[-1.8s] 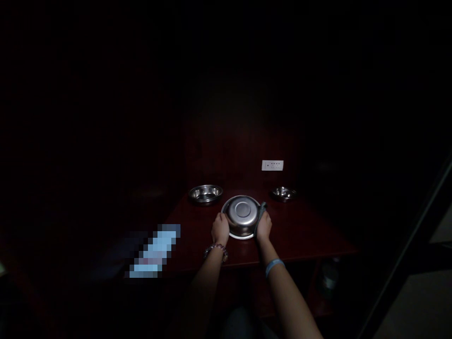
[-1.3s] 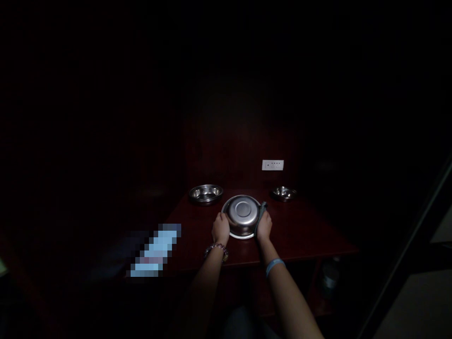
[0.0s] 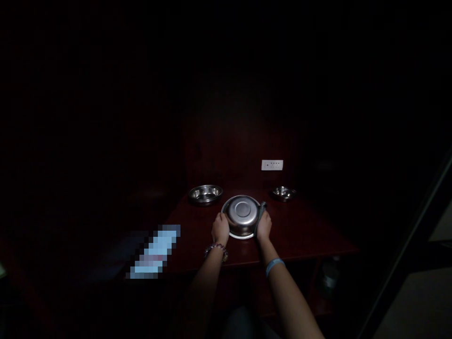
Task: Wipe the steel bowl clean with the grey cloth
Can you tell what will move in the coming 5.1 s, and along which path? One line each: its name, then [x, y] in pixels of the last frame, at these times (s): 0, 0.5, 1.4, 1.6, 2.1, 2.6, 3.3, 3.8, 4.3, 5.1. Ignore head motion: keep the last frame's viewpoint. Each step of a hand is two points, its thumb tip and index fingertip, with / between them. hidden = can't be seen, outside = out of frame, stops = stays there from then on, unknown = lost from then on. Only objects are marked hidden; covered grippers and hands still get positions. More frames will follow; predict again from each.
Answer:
grey cloth: [261, 212] [261, 211] [261, 212] [261, 212] [261, 212] [261, 212] [259, 215] [260, 215] [261, 215] [258, 222]

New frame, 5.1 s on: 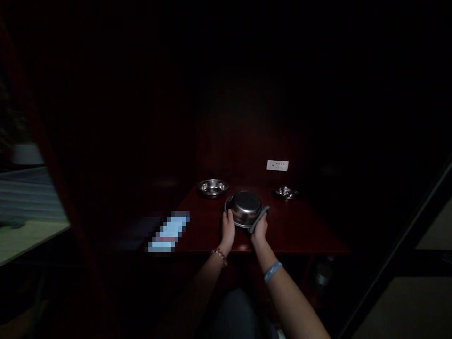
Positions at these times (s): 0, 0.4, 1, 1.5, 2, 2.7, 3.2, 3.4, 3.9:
left hand: [229, 210]/[232, 210] [229, 210]/[233, 208] [224, 208]/[229, 208] [228, 208]/[226, 203] [224, 209]/[226, 205] [231, 209]/[229, 204] stops

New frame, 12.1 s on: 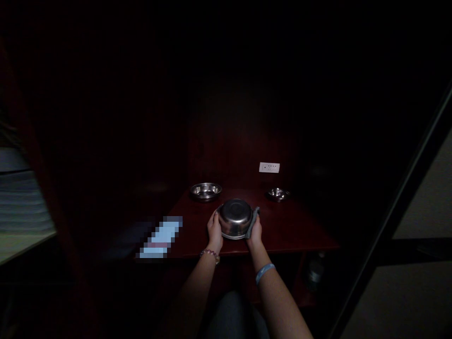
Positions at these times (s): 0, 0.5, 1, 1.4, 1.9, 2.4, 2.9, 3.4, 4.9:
left hand: [217, 213]/[220, 209] [227, 211]/[226, 208] [219, 212]/[220, 207] [219, 211]/[218, 207] [225, 211]/[225, 208] [222, 211]/[224, 209] [223, 213]/[223, 210] [218, 212]/[220, 207] [218, 211]/[220, 208]
right hand: [255, 213]/[248, 212] [263, 219]/[255, 213] [257, 212]/[249, 210] [258, 213]/[252, 210] [262, 215]/[254, 210] [258, 214]/[251, 211] [263, 215]/[256, 209] [256, 212]/[250, 210] [258, 213]/[251, 211]

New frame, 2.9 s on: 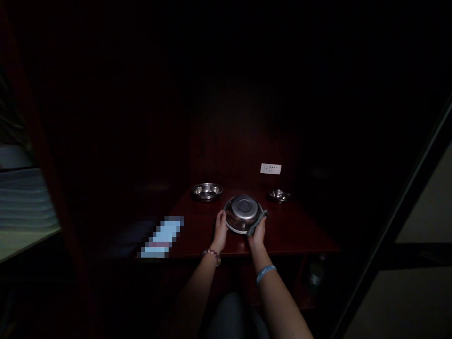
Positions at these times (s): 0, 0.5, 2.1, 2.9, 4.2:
deep steel bowl: [244, 214] [236, 218] stops

